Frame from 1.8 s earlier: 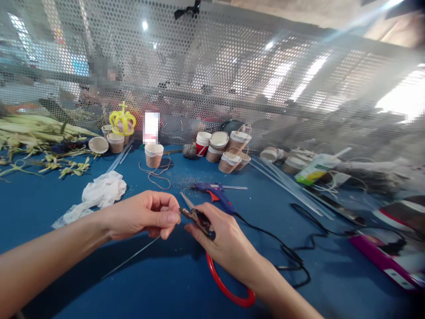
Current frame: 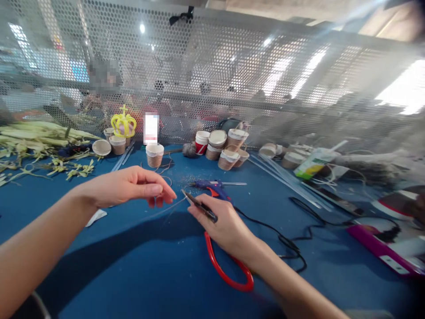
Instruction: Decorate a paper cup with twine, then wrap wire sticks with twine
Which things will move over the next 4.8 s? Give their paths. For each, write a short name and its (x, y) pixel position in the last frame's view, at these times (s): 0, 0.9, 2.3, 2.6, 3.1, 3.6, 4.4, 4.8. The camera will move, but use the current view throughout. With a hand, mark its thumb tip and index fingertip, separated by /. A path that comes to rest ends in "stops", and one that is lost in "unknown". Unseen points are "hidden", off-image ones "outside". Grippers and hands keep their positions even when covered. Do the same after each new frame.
dark-handled pliers: (205, 210) (205, 206) (205, 207) (200, 202) (198, 208) (202, 210) (203, 211) (201, 207)
thin silver wire: (176, 204) (165, 213) (168, 215) (178, 194) (176, 203) (180, 210) (175, 207) (179, 195)
left hand: (169, 197)/(174, 208) (180, 199)/(176, 208) (178, 204)/(173, 219) (176, 199)/(166, 207) (181, 199)/(169, 206) (186, 206)/(171, 213) (178, 206)/(178, 222) (177, 203)/(164, 210)
right hand: (188, 208)/(194, 217) (192, 202)/(198, 213) (190, 204)/(201, 216) (192, 202)/(201, 211) (184, 212)/(194, 216) (187, 209)/(196, 218) (188, 209)/(194, 217) (189, 207)/(198, 216)

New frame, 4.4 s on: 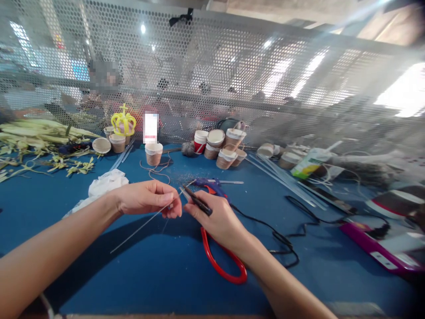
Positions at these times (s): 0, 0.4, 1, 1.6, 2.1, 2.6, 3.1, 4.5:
thin silver wire: (173, 200) (178, 190) (178, 190) (179, 192) (176, 193) (177, 192) (178, 189) (179, 188)
left hand: (175, 197)/(176, 214) (175, 196)/(163, 203) (180, 199)/(166, 203) (182, 193)/(173, 200) (176, 188)/(182, 205) (174, 192)/(172, 208) (177, 195)/(165, 202) (177, 195)/(166, 203)

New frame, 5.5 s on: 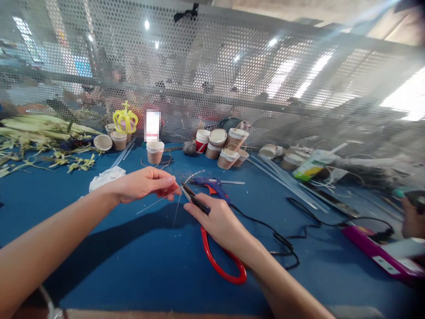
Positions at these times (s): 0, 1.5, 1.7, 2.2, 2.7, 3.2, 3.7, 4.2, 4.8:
thin silver wire: (182, 187) (183, 185) (182, 189) (185, 182) (185, 180) (182, 183) (185, 183) (186, 185) (186, 179)
left hand: (180, 184)/(179, 199) (183, 194)/(173, 201) (179, 192)/(173, 202) (183, 192)/(177, 202) (180, 195)/(171, 202) (182, 197)/(170, 202) (178, 189)/(179, 202) (175, 193)/(179, 212) (179, 191)/(170, 199)

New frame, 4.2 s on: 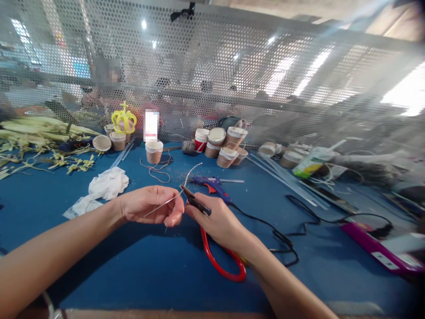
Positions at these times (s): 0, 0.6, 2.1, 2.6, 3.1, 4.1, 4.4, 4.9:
dark-handled pliers: (199, 205) (199, 199) (201, 198) (200, 196) (203, 198) (201, 195) (205, 194) (201, 195)
thin silver wire: (185, 184) (185, 178) (189, 177) (188, 175) (192, 176) (190, 172) (195, 173) (191, 170)
left hand: (174, 192)/(178, 211) (178, 190)/(169, 198) (180, 188)/(176, 198) (178, 194)/(168, 200) (174, 195)/(174, 202) (178, 196)/(170, 201) (180, 185)/(180, 197) (177, 193)/(170, 199)
right hand: (185, 205)/(194, 215) (188, 198)/(195, 208) (189, 196)/(194, 207) (190, 195)/(196, 206) (189, 197)/(197, 210) (190, 195)/(198, 207) stops

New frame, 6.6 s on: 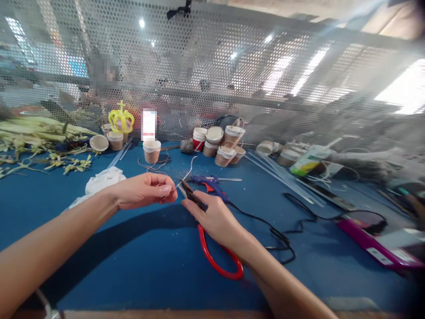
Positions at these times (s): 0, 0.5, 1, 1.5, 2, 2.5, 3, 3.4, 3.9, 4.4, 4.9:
thin silver wire: (190, 171) (192, 170) (192, 168) (194, 167) (195, 168) (194, 166) (196, 167) (193, 165) (192, 166) (190, 165) (185, 163)
left hand: (175, 187)/(171, 196) (174, 187)/(169, 194) (178, 191)/(166, 199) (178, 185)/(170, 196) (177, 185)/(175, 192) (173, 185)/(166, 192) (177, 185)/(166, 196) (173, 186)/(169, 194) (178, 184)/(175, 194) (176, 197)/(172, 206) (170, 189)/(165, 196)

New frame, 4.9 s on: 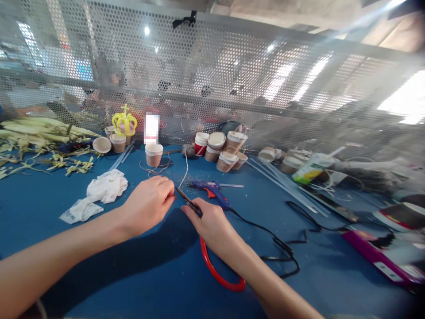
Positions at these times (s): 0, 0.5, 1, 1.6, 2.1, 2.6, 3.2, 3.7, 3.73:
dark-handled pliers: (194, 206) (197, 208) (196, 209) (195, 218) (204, 203) (235, 190) (212, 194) stops
thin silver wire: (187, 168) (192, 167) (190, 167) (176, 162) (166, 158) (193, 200) (170, 261) (174, 256) (174, 253)
left hand: (172, 195)/(167, 202) (178, 195)/(177, 200) (181, 200)/(172, 206) (169, 173)/(177, 162) (158, 167)/(162, 169) (174, 210)/(176, 217) (178, 231)/(172, 231) (172, 222)/(172, 224) (171, 221)/(171, 224)
right hand: (184, 205)/(190, 216) (184, 207)/(192, 221) (184, 208)/(191, 220) (182, 225)/(186, 241) (197, 200)/(185, 206) (209, 188)/(212, 188) (195, 193)/(197, 197) stops

